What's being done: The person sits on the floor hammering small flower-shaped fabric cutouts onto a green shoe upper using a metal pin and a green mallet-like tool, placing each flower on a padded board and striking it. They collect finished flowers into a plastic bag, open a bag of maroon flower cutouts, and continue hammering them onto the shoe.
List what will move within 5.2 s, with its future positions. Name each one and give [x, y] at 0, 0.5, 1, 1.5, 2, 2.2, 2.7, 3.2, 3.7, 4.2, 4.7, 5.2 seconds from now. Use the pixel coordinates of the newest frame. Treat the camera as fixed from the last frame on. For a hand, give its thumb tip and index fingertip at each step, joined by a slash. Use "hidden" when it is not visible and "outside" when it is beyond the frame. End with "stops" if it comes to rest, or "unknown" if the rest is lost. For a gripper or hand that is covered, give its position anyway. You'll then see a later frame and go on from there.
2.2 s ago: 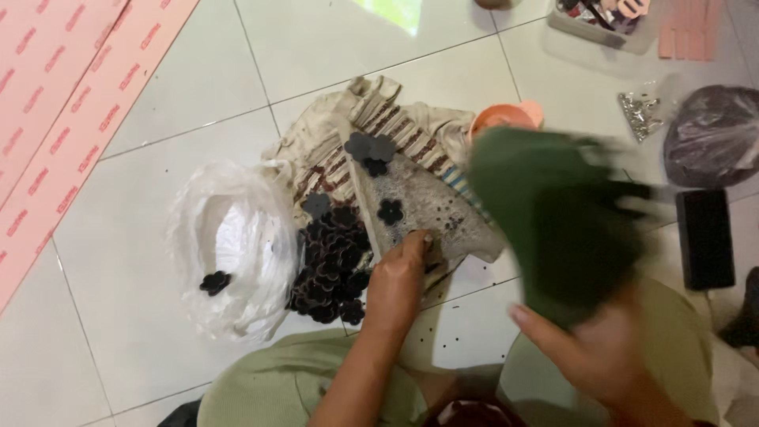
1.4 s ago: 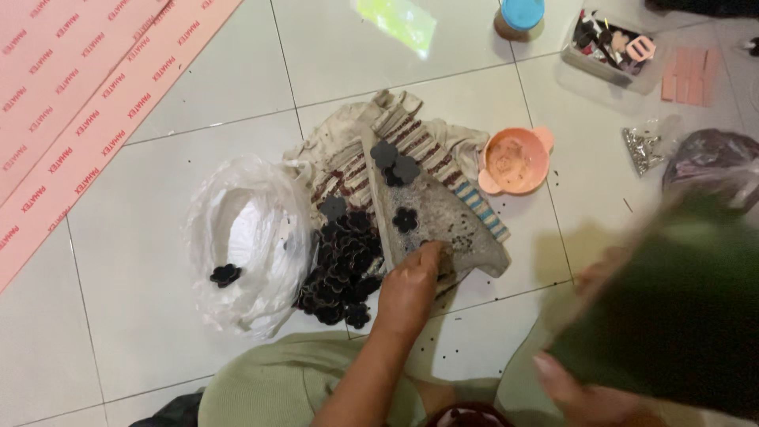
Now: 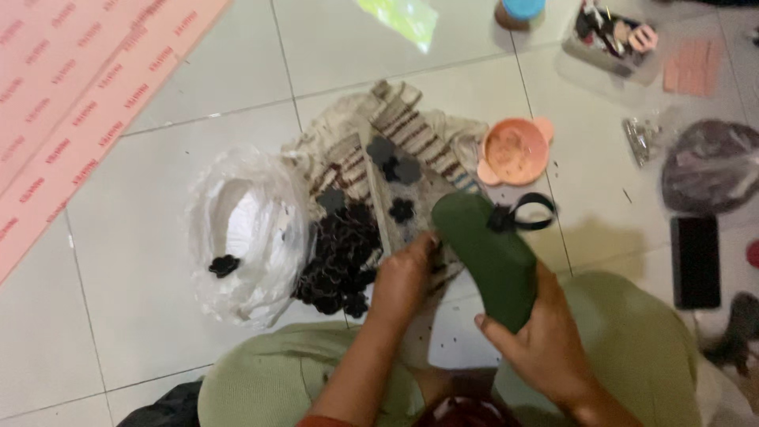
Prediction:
green plastic shoe last: [492, 259] [476, 274] [505, 254] [495, 249] [493, 250] [491, 247] [490, 244] [488, 243] [489, 244] [617, 225] [586, 223] [585, 218]
metal punch pin: [434, 240] [424, 237] [418, 232] [406, 218] [391, 205] [360, 223] [376, 195] [394, 166] [417, 229] [522, 126] [508, 150] [458, 142]
black flower cutout: hidden hidden [431, 245] [424, 224] [407, 209] [381, 227] hidden hidden hidden hidden hidden hidden
black flower cutout: [401, 210] [401, 210] [401, 210] [401, 210] [400, 210] [375, 229] hidden hidden hidden hidden hidden hidden
black flower cutout: [407, 170] [407, 170] [407, 170] [407, 170] [407, 170] [407, 170] [407, 170] [407, 175] [397, 201] stops
left hand: [425, 257]/[426, 248] [424, 239]/[424, 235] [418, 242]/[411, 227] [413, 223]/[403, 220] [406, 214]/[392, 208] [381, 233]/[364, 228] [396, 179]/[376, 174] [398, 172]/[392, 172] [411, 225]/[407, 214] [525, 129]/[525, 121] [511, 151]/[512, 147] [468, 136]/[470, 132]
right hand: [486, 321]/[524, 261] [481, 333]/[508, 267] [495, 310]/[525, 254] [488, 300]/[526, 246] [488, 301]/[526, 245] [487, 300]/[523, 243] [486, 299]/[524, 242] [483, 296]/[523, 241] [486, 296]/[519, 244] [580, 272]/[595, 246] [561, 265]/[572, 244] [561, 265]/[567, 246]

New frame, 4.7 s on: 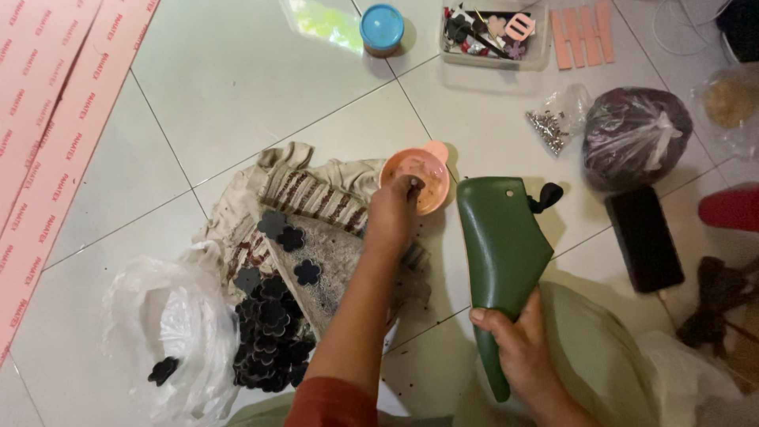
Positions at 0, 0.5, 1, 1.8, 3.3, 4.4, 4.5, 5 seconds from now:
green plastic shoe last: [503, 255] [497, 253] [419, 290] [406, 292] [345, 314] [352, 305] [347, 309] [358, 295]
metal punch pin: [414, 187] [327, 218] [267, 298] [270, 292] hidden [279, 292] [284, 286] [245, 268]
left hand: [416, 188]/[418, 182] [334, 210]/[339, 202] [265, 297]/[272, 287] [274, 291]/[279, 284] [295, 305]/[293, 283] [281, 302]/[280, 287] [286, 296]/[284, 282] [249, 271]/[256, 258]
right hand: [483, 312]/[497, 280] [480, 315]/[490, 285] [414, 347]/[434, 292] [409, 353]/[433, 293] [381, 382]/[385, 307] [371, 365]/[377, 293] [370, 363]/[371, 296] [370, 349]/[386, 277]

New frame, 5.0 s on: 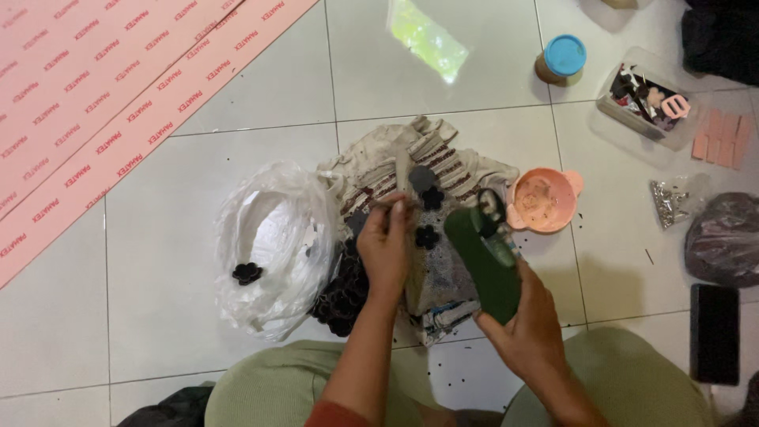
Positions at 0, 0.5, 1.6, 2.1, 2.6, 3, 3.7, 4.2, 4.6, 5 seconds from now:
green plastic shoe last: [486, 263] [491, 253] [487, 252] [487, 250] [467, 241] [463, 239] [463, 240] [510, 245] [507, 246] [497, 244]
metal punch pin: [390, 203] [411, 189] [411, 184] [412, 186] [403, 157] [413, 160] [404, 148] [413, 195] [429, 230] [392, 203]
black flower cutout: [422, 178] [422, 178] [422, 178] [428, 181] [425, 174] [425, 175] [416, 169] [425, 195] [432, 217] [428, 220]
left hand: [396, 206]/[401, 199] [416, 191]/[419, 183] [414, 185]/[420, 185] [424, 192]/[417, 198] [408, 169]/[401, 164] [424, 174]/[415, 161] [410, 157]/[402, 148] [416, 203]/[411, 192] [421, 234]/[428, 220] [396, 210]/[405, 206]
right hand: [479, 314]/[523, 256] [482, 303]/[524, 248] [480, 298]/[521, 244] [480, 299]/[520, 244] [466, 294]/[504, 236] [461, 292]/[498, 232] [461, 293]/[497, 232] [497, 300]/[546, 241] [495, 298]/[540, 238] [488, 296]/[533, 238]

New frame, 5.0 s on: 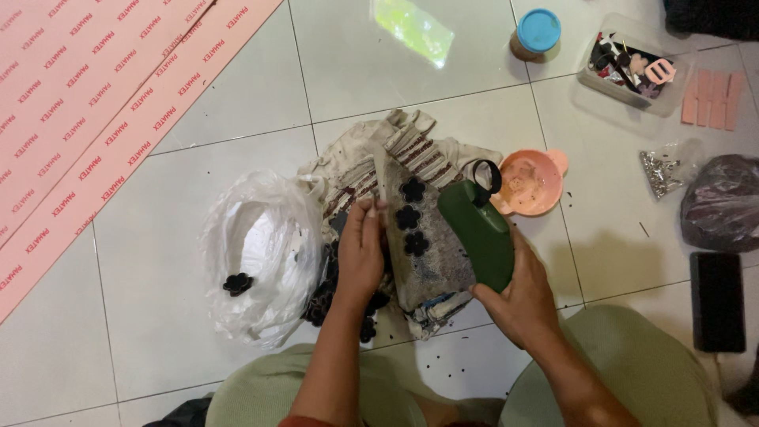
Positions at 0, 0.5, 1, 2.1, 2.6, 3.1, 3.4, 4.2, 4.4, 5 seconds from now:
green plastic shoe last: [480, 235] [474, 234] [472, 233] [518, 251] [473, 253] [448, 246] [461, 249] [479, 234] [484, 226] [481, 226]
metal punch pin: [370, 204] [380, 205] [392, 203] [416, 208] [410, 208] [404, 207] [401, 207] [386, 187] [401, 179] [402, 178]
left hand: [374, 211]/[383, 206] [378, 205]/[380, 200] [396, 208]/[396, 201] [412, 228]/[414, 207] [410, 233]/[410, 206] [410, 232]/[414, 210] [403, 218]/[403, 200] [388, 190]/[393, 181] [403, 181]/[408, 173] [403, 182]/[407, 175]
right hand: [476, 288]/[516, 226] [469, 286]/[509, 221] [470, 286]/[507, 220] [492, 323]/[544, 255] [473, 325]/[507, 264] [442, 305]/[485, 243] [462, 307]/[493, 241] [470, 285]/[510, 227] [473, 276]/[517, 215] [471, 276]/[516, 217]

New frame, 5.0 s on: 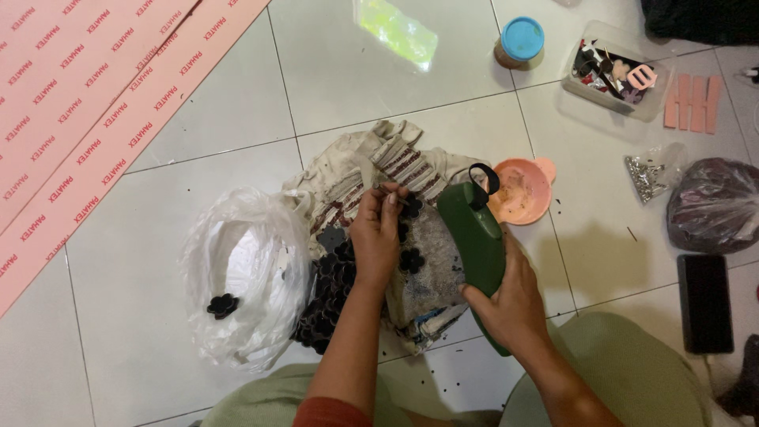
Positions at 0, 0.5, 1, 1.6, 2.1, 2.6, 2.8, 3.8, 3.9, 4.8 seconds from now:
green plastic shoe last: [474, 240] [493, 234] [459, 244] [463, 239] [451, 231] [456, 238] [454, 238] [418, 361] [413, 365] [413, 365]
metal punch pin: [393, 192] [417, 197] hidden hidden hidden [409, 194] [403, 191] [219, 240] [209, 243] [213, 241]
black flower cutout: [410, 206] [410, 206] [410, 206] [410, 206] [410, 206] [410, 206] [410, 206] [410, 206] [410, 206] [395, 229]
left hand: [393, 196]/[398, 188] [413, 209]/[413, 186] [414, 214]/[419, 185] [418, 220]/[422, 191] [415, 220]/[417, 190] [407, 202]/[409, 189] [396, 197]/[400, 187] [212, 229]/[225, 229] [200, 233]/[214, 231] [200, 233]/[215, 230]
right hand: [466, 289]/[510, 229] [484, 298]/[521, 239] [454, 300]/[500, 233] [454, 303]/[495, 235] [456, 296]/[494, 237] [457, 291]/[488, 222] [455, 290]/[484, 223] [454, 380]/[414, 342] [449, 346]/[415, 314] [393, 245]/[395, 218]

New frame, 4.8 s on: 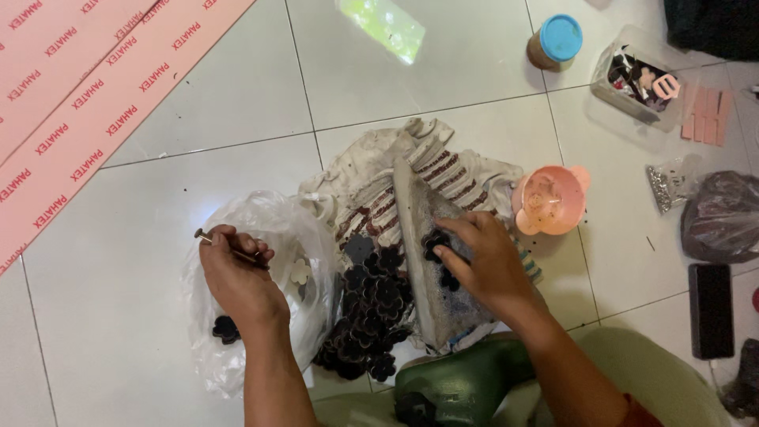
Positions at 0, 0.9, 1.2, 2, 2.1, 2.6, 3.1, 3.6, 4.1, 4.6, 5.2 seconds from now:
metal punch pin: [230, 248] [121, 309] [58, 365] [41, 367] [13, 405] [14, 399] [23, 386] [56, 320] [64, 316] [72, 313] [245, 234]
white plastic bag: [263, 288] [263, 288] [263, 288] [263, 288] [263, 288] [263, 288] [263, 288] [263, 288] [172, 274] [156, 292] [162, 288]
black flower cutout: [451, 279] [470, 284] [429, 294] hidden hidden hidden hidden hidden hidden hidden hidden
black flower cutout: [435, 247] [467, 282] [425, 293] hidden hidden hidden hidden hidden hidden hidden hidden
black flower cutout: [441, 236] [465, 281] [416, 294] [267, 273] [247, 280] [181, 294] [181, 294] [181, 294] [106, 280] [120, 302] [165, 293]
small stack of black flower cutouts: [226, 330] [226, 330] [226, 330] [226, 330] [226, 330] [212, 338] [263, 294] [444, 235] [442, 233] [437, 236] [433, 231]
left hand: [215, 237]/[233, 233] [89, 314]/[87, 291] [19, 379]/[12, 354] outside/[4, 348] outside outside outside [65, 320]/[62, 302] [82, 332]/[55, 319] [92, 287]/[70, 279] [249, 233]/[249, 207]
right hand: [439, 253]/[442, 223] [461, 294]/[463, 272] [425, 306]/[430, 270] [286, 271]/[277, 256] [270, 276]/[259, 257] [215, 357]/[200, 330] [243, 323]/[247, 302] [442, 235]/[437, 222] [450, 234]/[454, 223] [445, 234]/[448, 226] [456, 237]/[461, 227]

